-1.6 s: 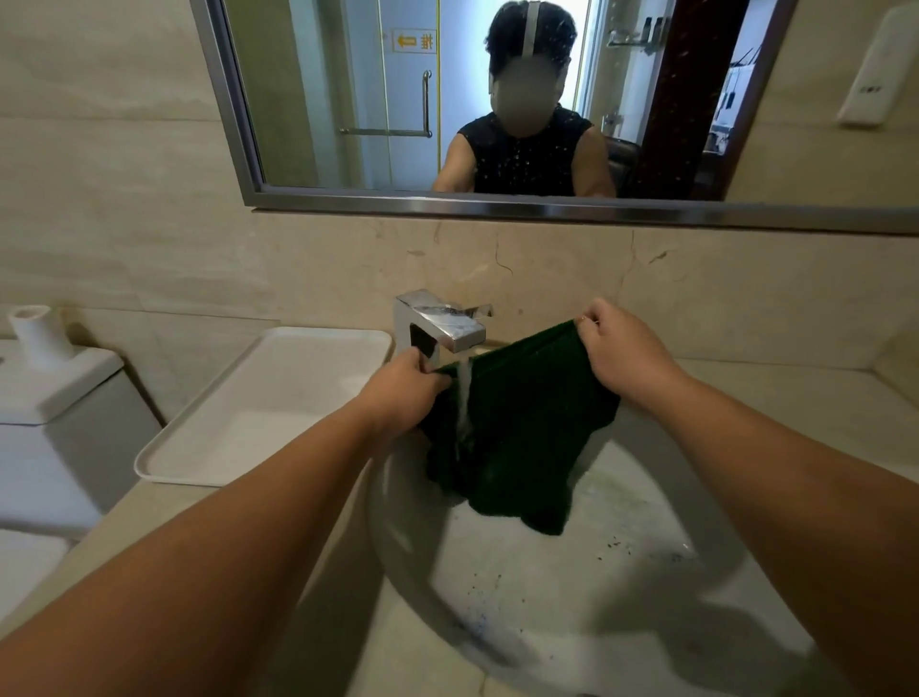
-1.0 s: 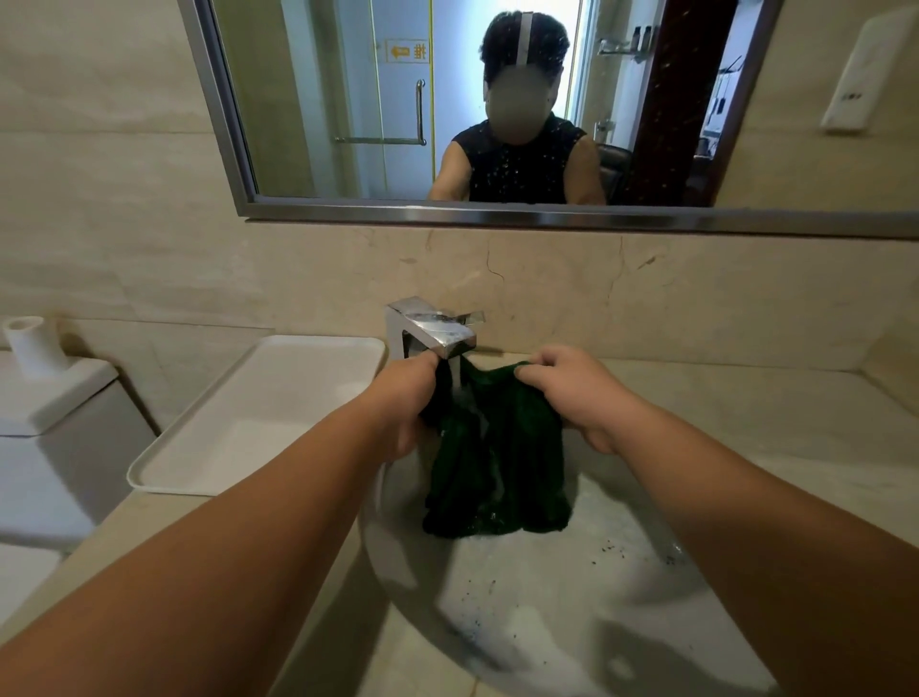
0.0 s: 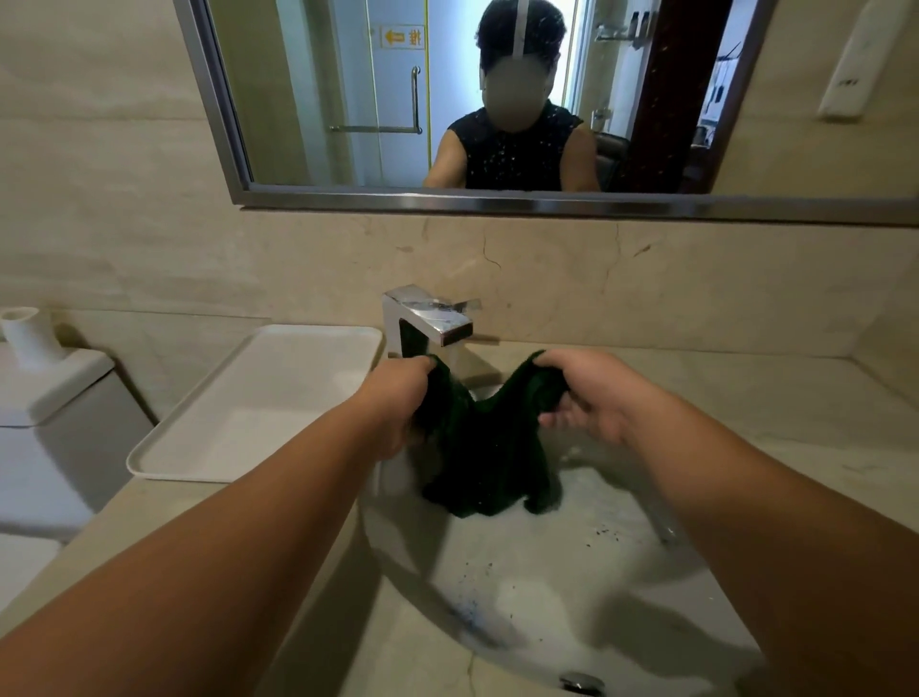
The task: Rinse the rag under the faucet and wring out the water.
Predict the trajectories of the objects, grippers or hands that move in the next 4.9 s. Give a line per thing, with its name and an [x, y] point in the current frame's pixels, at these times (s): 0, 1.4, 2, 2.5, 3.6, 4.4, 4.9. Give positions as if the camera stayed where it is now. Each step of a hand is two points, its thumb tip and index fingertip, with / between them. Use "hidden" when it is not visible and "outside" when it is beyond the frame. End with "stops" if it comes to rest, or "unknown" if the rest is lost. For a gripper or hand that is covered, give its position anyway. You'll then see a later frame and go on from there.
dark green rag: [488, 443] [586, 438] [547, 497] [544, 523] [520, 472] [451, 421] [483, 419]
left hand: [436, 369]/[438, 380] [591, 512]/[583, 482] [578, 425]/[601, 490] [572, 578]/[571, 559] [505, 500]/[504, 462] [454, 394]/[458, 401] [413, 372]/[427, 380]
right hand: [535, 364]/[530, 377] [637, 345]/[604, 357] [586, 484]/[535, 441] [580, 506]/[557, 424] [520, 522]/[522, 498] [474, 352]/[469, 363] [539, 309]/[531, 312]

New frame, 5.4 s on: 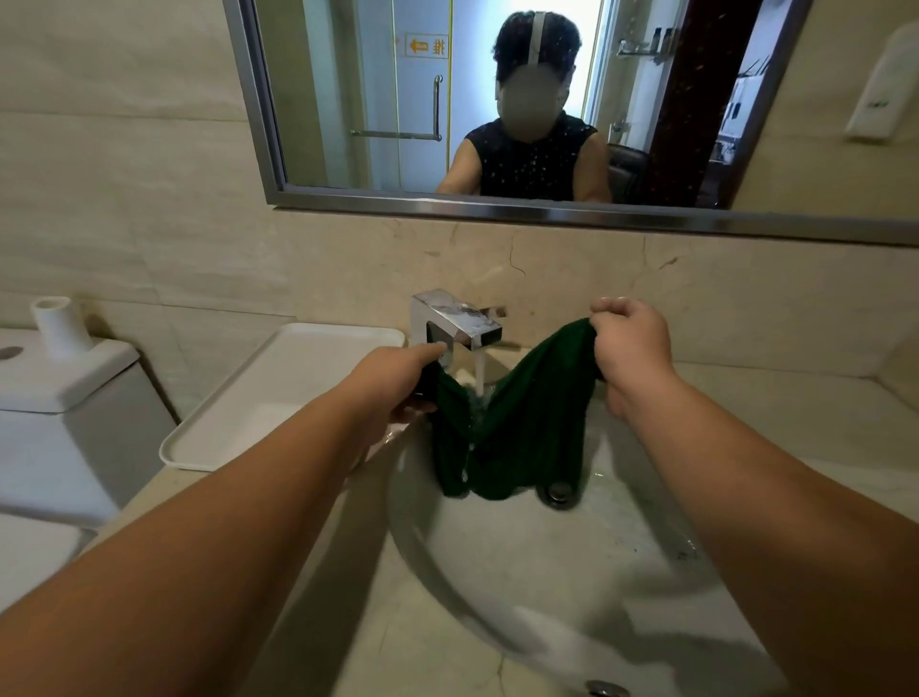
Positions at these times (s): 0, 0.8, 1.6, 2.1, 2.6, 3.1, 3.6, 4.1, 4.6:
dark green rag: [520, 425] [479, 450] [478, 457] [477, 433] [443, 433] [474, 432] [507, 429] [488, 438] [520, 426]
left hand: [444, 350]/[440, 375] [476, 399]/[479, 372] [466, 398]/[476, 389] [450, 366]/[457, 363] [443, 369]/[449, 357] [448, 381]/[454, 364] [470, 385]/[480, 385] [489, 386]/[486, 363] [523, 381]/[529, 363]
right hand: [597, 325]/[585, 306] [494, 375]/[502, 358] [491, 410]/[479, 380] [495, 407]/[500, 404] [520, 438]/[511, 426] [516, 401]/[512, 410] [526, 358]/[524, 373] [524, 330]/[514, 329] [523, 341]/[512, 339]

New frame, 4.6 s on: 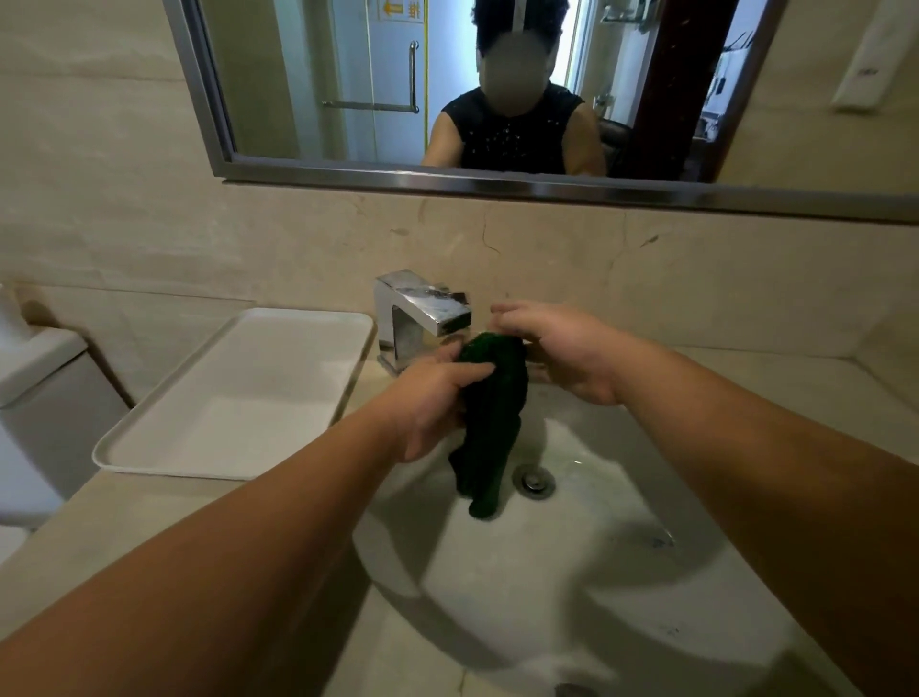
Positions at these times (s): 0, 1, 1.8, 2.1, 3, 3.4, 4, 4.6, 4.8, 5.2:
dark green rag: [491, 417] [676, 451] [662, 501] [650, 514] [629, 423] [622, 414] [618, 432] [615, 446] [547, 449] [466, 422]
left hand: [495, 369]/[502, 350] [663, 469]/[629, 492] [746, 516]/[737, 523] [717, 552]/[716, 543] [612, 439]/[613, 423] [669, 439]/[660, 428] [689, 438]/[679, 418] [602, 428]/[610, 406] [528, 459]/[530, 443] [443, 445]/[457, 405]
right hand: [494, 326]/[482, 324] [750, 397]/[748, 385] [709, 516]/[680, 392] [694, 502]/[705, 450] [642, 440]/[641, 428] [709, 397]/[676, 321] [749, 437]/[747, 457] [627, 473]/[647, 482] [554, 479]/[565, 466] [475, 336]/[489, 354]

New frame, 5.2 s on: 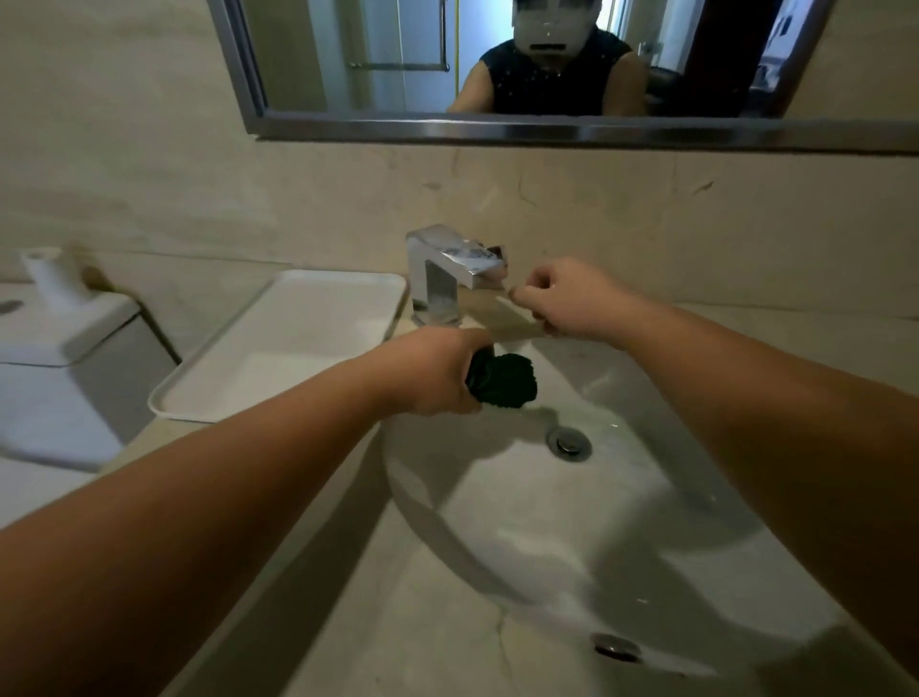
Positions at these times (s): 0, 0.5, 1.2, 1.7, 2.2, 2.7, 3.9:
dark green rag: [501, 378] [496, 361] [505, 368] [513, 347] [484, 381] [509, 391] [655, 354]
left hand: [478, 401]/[493, 361] [479, 390]/[484, 351] [506, 350]/[495, 338] [480, 337]/[492, 315] [493, 331]/[492, 313] [495, 334]/[506, 323] [658, 384]/[652, 382]
right hand: [512, 291]/[525, 311] [502, 255]/[519, 290] [505, 336]/[504, 333] [547, 257]/[538, 269] [511, 295]/[499, 303] [532, 259]/[509, 249] [723, 382]/[686, 303]

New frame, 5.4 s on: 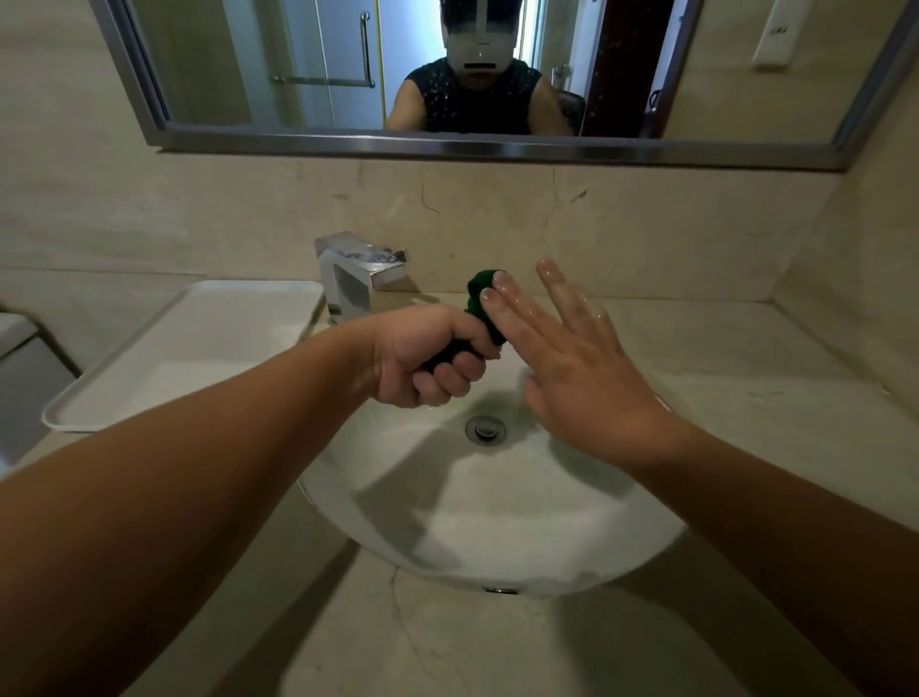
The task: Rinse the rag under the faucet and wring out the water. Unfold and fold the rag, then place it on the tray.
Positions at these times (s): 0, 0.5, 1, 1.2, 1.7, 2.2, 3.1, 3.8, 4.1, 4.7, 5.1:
dark green rag: [477, 323] [493, 360] [508, 391] [510, 395] [423, 423] [339, 453] [259, 420] [266, 399] [272, 371] [143, 357] [176, 371]
left hand: [488, 358]/[476, 349] [495, 408]/[476, 396] [480, 386]/[486, 381] [489, 385]/[492, 373] [416, 436]/[422, 390] [329, 436]/[336, 380] [216, 374]/[239, 338] [221, 380]/[198, 367] [194, 333]/[186, 320] outside outside
right hand: [544, 371]/[493, 291] [516, 364]/[510, 354] [522, 394]/[519, 401] [517, 410]/[528, 414] [443, 425]/[438, 396] [343, 434]/[333, 407] [233, 340]/[225, 323] [294, 306]/[267, 291] [301, 241]/[295, 252] [251, 194]/[249, 196] [303, 194]/[299, 189]

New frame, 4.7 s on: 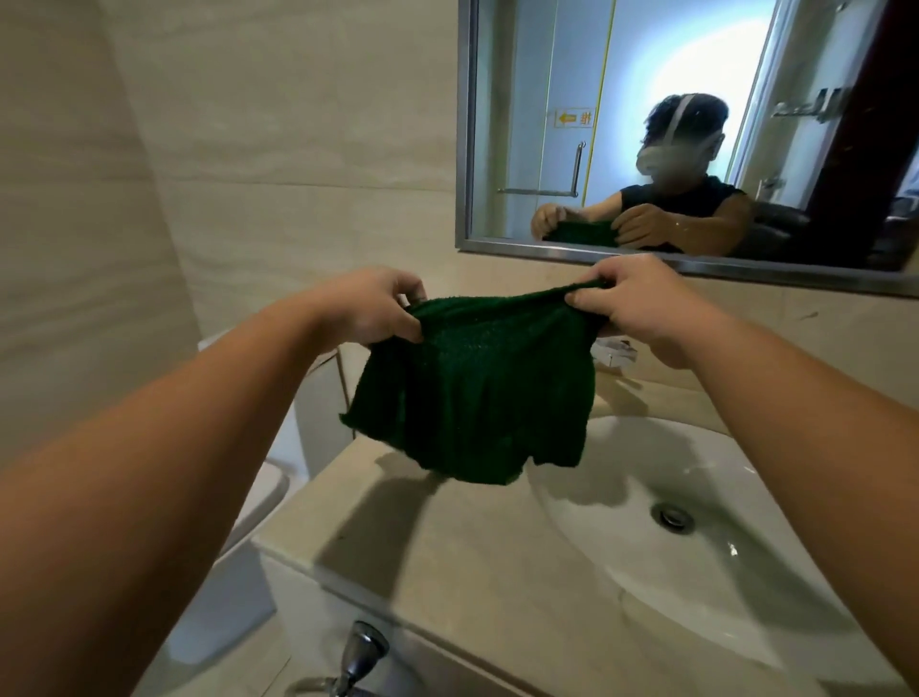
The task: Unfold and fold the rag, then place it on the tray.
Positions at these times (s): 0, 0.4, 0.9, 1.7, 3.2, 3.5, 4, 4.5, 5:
dark green rag: [485, 385] [492, 398] [442, 394] [446, 510] [498, 453] [395, 462] [384, 495] [385, 500] [378, 492]
left hand: [420, 336]/[421, 323] [343, 331]/[365, 340] [354, 315]/[367, 328] [359, 465]/[360, 462] [533, 498]/[496, 462] [507, 466]/[496, 482] [333, 494]/[340, 514] [353, 490]/[361, 487] [343, 550]/[354, 521]
right hand: [570, 298]/[568, 299] [596, 300]/[595, 297] [568, 365]/[549, 346] [548, 462]/[538, 457] [524, 407]/[504, 405] [519, 418]/[486, 413] [345, 418]/[350, 412] [403, 454]/[388, 457] [416, 535]/[416, 508]

